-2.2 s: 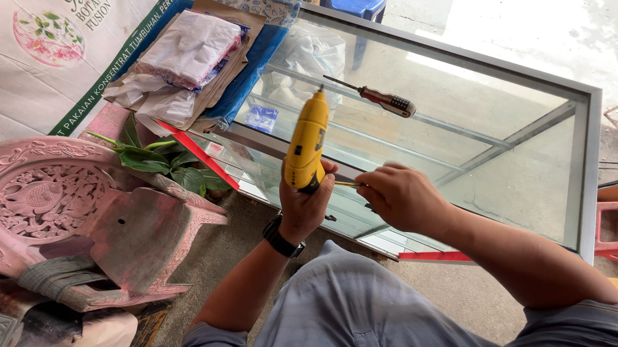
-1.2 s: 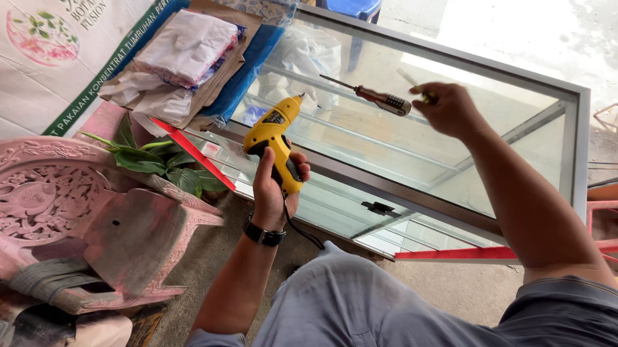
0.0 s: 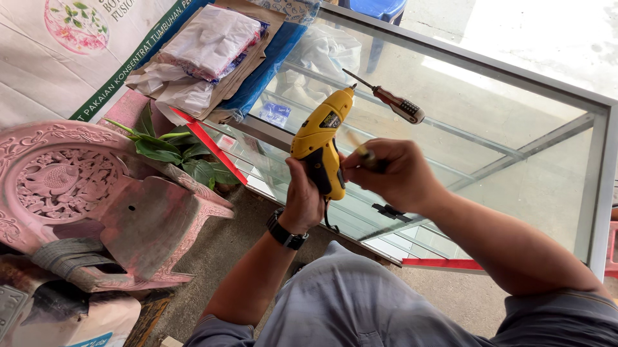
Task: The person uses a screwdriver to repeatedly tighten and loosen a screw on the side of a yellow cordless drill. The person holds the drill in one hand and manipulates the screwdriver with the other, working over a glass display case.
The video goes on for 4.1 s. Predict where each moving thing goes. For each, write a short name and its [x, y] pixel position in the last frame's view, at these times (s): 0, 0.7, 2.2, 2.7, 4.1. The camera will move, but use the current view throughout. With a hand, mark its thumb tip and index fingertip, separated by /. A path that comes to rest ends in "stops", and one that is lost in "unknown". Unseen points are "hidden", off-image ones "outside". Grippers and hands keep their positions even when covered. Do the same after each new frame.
yellow cordless drill: [320, 141] [295, 138] [303, 140] [294, 137] [292, 137]
small yellow and black screwdriver: [363, 151] [380, 151] [380, 139] [362, 155] [394, 155]
small black screw: hidden [348, 159] [349, 150] [346, 156] [368, 168]
left hand: [284, 159]/[336, 152] [276, 150]/[314, 140] [275, 152]/[319, 141] [266, 147]/[313, 141] [242, 158]/[309, 136]
right hand: [348, 173]/[346, 167] [362, 165]/[360, 162] [356, 157]/[359, 151] [347, 175]/[348, 173] [376, 173]/[377, 167]

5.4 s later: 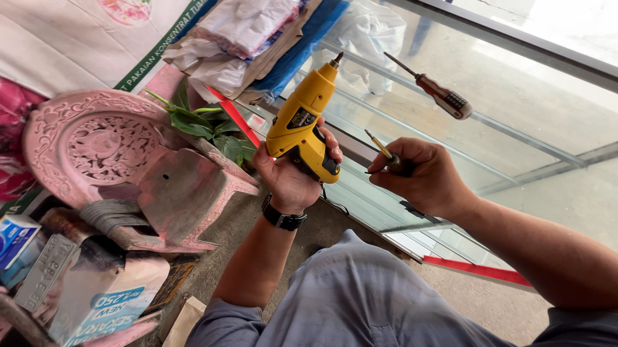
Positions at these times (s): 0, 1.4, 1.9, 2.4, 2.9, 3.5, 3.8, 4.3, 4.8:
yellow cordless drill: [301, 125] [128, 242] [123, 241] [135, 232] [145, 228] [161, 224] [167, 223] [190, 216] [235, 188]
small yellow and black screwdriver: [388, 155] [280, 203] [282, 209] [281, 212] [282, 213] [284, 215] [283, 215] [283, 193] [294, 168]
small black screw: [368, 173] [261, 224] [265, 230] [264, 233] [266, 233] [266, 235] [265, 235] hidden hidden
left hand: [260, 138]/[319, 124] [87, 292]/[138, 219] [88, 288]/[133, 223] [100, 289]/[119, 220] [113, 284]/[130, 212] [128, 277]/[159, 208] [125, 277]/[165, 208] [157, 261]/[185, 193] [280, 198]/[235, 187]
right hand: [375, 179]/[376, 169] [267, 226]/[268, 219] [272, 232]/[272, 226] [272, 236]/[271, 229] [271, 238]/[270, 231] [272, 238]/[272, 232] [271, 237]/[270, 231] [268, 213]/[269, 208] [279, 185]/[280, 180]

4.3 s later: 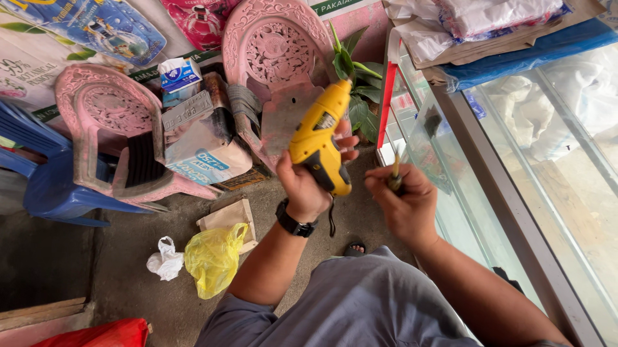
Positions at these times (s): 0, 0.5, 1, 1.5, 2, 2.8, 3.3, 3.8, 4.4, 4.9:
yellow cordless drill: [321, 137] [363, 143] [372, 140] [364, 145] [360, 139] [375, 157] [390, 153] [413, 158] [412, 161] [407, 158]
small yellow and black screwdriver: [395, 175] [421, 164] [428, 164] [430, 166] [426, 164] [388, 156] [436, 152] [533, 151] [553, 145] [573, 140]
small black screw: hidden hidden hidden [397, 166] [391, 159] hidden hidden hidden hidden [533, 156]
left hand: [282, 148]/[329, 120] [390, 177]/[363, 143] [389, 171]/[379, 140] [388, 171]/[382, 146] [387, 164]/[380, 141] [396, 183]/[389, 160] [403, 186]/[401, 153] [417, 193]/[426, 165] [410, 194]/[423, 173] [392, 146]/[423, 166]
right hand: [371, 181]/[374, 178] [396, 168]/[401, 164] [401, 167]/[407, 164] [403, 167]/[409, 165] [393, 166]/[403, 162] [378, 159]/[387, 153] [420, 147]/[428, 144] [517, 152]/[530, 152] [537, 154]/[547, 162] [549, 146]/[563, 161]

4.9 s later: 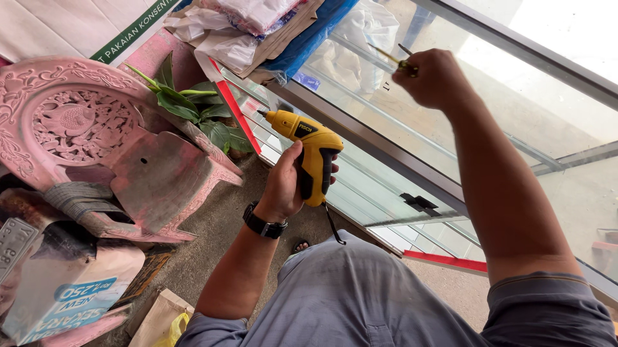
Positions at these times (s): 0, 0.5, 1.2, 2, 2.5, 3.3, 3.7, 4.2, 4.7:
yellow cordless drill: [312, 143] [317, 144] [331, 151] [328, 153] [329, 153] [349, 154] [363, 153] stops
small yellow and black screwdriver: [401, 64] [384, 68] [335, 120] [328, 115] [327, 113] [360, 91] [356, 101] [354, 99] [366, 88]
left hand: [294, 141]/[328, 141] [304, 145]/[327, 142] [324, 153]/[341, 153] [325, 153]/[334, 146] [326, 153]/[336, 152] [340, 143]/[363, 161] [354, 138]/[374, 161] stops
right hand: [391, 75]/[403, 81] [387, 78]/[392, 81] [321, 133]/[321, 126] [321, 132]/[334, 133] [320, 128]/[335, 132] [358, 110]/[364, 97] [355, 117]/[360, 115] [353, 114]/[361, 115] [370, 95]/[368, 88]

